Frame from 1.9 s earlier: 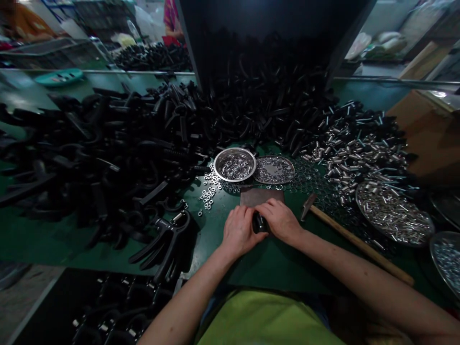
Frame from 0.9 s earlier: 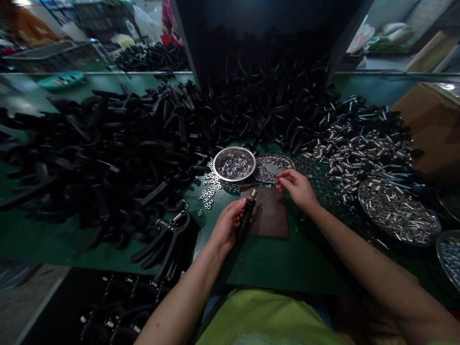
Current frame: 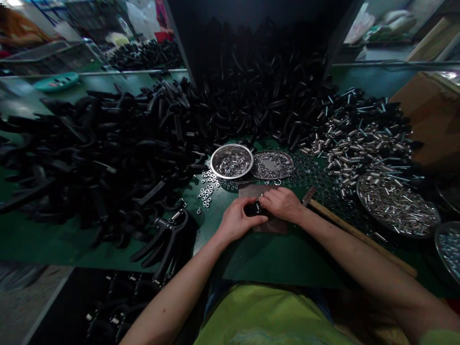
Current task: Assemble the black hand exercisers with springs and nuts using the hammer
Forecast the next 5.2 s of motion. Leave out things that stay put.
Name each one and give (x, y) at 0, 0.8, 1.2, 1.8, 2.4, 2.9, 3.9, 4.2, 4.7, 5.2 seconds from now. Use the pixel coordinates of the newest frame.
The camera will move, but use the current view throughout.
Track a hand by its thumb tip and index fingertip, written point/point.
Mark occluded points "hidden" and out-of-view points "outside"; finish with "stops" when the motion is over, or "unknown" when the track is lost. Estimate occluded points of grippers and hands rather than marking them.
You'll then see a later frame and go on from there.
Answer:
wooden-handled hammer: (352, 230) (313, 201) (322, 195) (349, 233) (352, 233) stops
black exerciser handle with spring: (252, 209) (259, 213) (259, 212) (259, 214) (263, 223) (267, 227) (271, 231) (273, 227) (267, 212) (281, 226)
left hand: (266, 219)/(258, 200) (266, 227)/(257, 209) (267, 227)/(257, 209) (264, 231)/(258, 209) (271, 236)/(258, 222) (280, 241)/(264, 225) (286, 244)/(268, 227) (284, 245)/(266, 223) (281, 235)/(264, 213) (174, 146)/(162, 145)
right hand: (263, 203)/(262, 203) (314, 208)/(304, 196) (305, 212)/(291, 196) (299, 209)/(294, 195) (264, 210)/(269, 214) (267, 207)/(273, 214) (276, 205)/(280, 213) (274, 207)/(278, 212) (266, 212)/(274, 193) (275, 210)/(275, 210)

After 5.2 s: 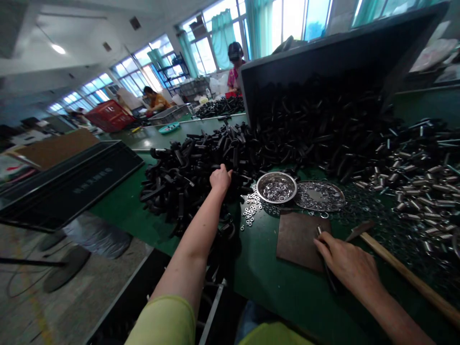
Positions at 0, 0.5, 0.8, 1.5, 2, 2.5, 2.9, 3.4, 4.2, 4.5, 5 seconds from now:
wooden-handled hammer: (406, 273) (406, 273) (406, 273) (406, 273) (406, 273) (406, 273) (406, 273) (406, 273) (400, 264) (373, 242) (413, 298)
black exerciser handle with spring: (328, 266) (323, 261) (319, 268) (314, 273) (316, 271) (314, 273) (314, 273) (314, 271) (315, 271) (314, 270) (308, 261)
black hooked exerciser handle: hidden (277, 231) (289, 238) (293, 255) (301, 251) (291, 257) (291, 257) (291, 256) (297, 244) (296, 244) (293, 241)
left hand: (233, 172)/(225, 170) (296, 229)/(284, 207) (330, 264)/(301, 225) (324, 283)/(300, 232) (320, 271)/(311, 234) (269, 188)/(270, 187) (272, 185)/(271, 183) (293, 235)/(293, 235) (307, 250)/(306, 251) (303, 252)/(307, 248) (296, 251)/(300, 242)
right hand: (321, 243)/(321, 244) (333, 236)/(325, 236) (325, 250)/(317, 249) (309, 254)/(315, 265) (312, 251)/(318, 258) (281, 188)/(282, 188) (281, 187)/(282, 185) (316, 229)/(312, 224) (377, 253)/(389, 255) (366, 244)/(358, 234) (406, 275)/(392, 271)

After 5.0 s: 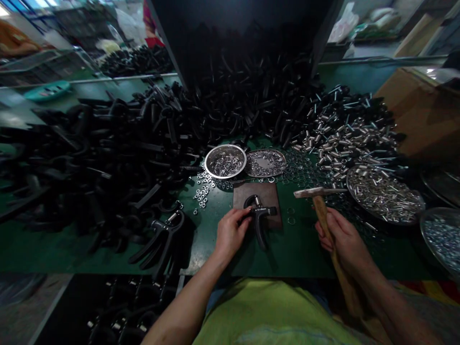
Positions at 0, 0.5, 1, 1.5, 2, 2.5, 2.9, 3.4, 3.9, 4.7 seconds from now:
wooden-handled hammer: (327, 230) (295, 221) (297, 240) (357, 227) (351, 220) (343, 211) (335, 202) (335, 202) (319, 199) (297, 208)
black exerciser handle with spring: (259, 223) (256, 223) (257, 229) (241, 212) (250, 215) stops
black hooked exerciser handle: (247, 210) (246, 209) (245, 213) (256, 225) (267, 223) stops
left hand: (249, 219)/(252, 209) (247, 218)/(249, 210) (246, 221)/(243, 212) (256, 218)/(258, 213) (257, 183)/(261, 181) (257, 157)/(258, 160) (265, 177)/(262, 178) (261, 210)/(261, 210) stops
right hand: (323, 213)/(315, 212) (300, 224)/(290, 216) (276, 227)/(269, 216) (320, 205)/(320, 196) (269, 161)/(267, 164) (281, 160)/(277, 159) (270, 196)/(269, 195) (266, 196)/(266, 196) (304, 202)/(304, 196) (295, 210)/(283, 195)

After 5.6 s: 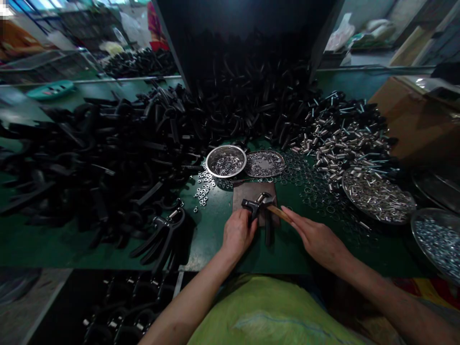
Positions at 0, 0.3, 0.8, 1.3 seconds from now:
wooden-handled hammer: (289, 219) (289, 214) (300, 196) (314, 206)
black exerciser handle with spring: (250, 212) (250, 210) (247, 208) (228, 220)
black hooked exerciser handle: (269, 223) (269, 222) (264, 215) (234, 217)
left hand: (254, 220)/(252, 218) (254, 219)/(252, 218) (251, 215)/(247, 217) (228, 220)/(228, 221)
right hand: (297, 227)/(283, 210) (296, 224)/(283, 206) (306, 202)/(301, 190) (320, 213)/(318, 198)

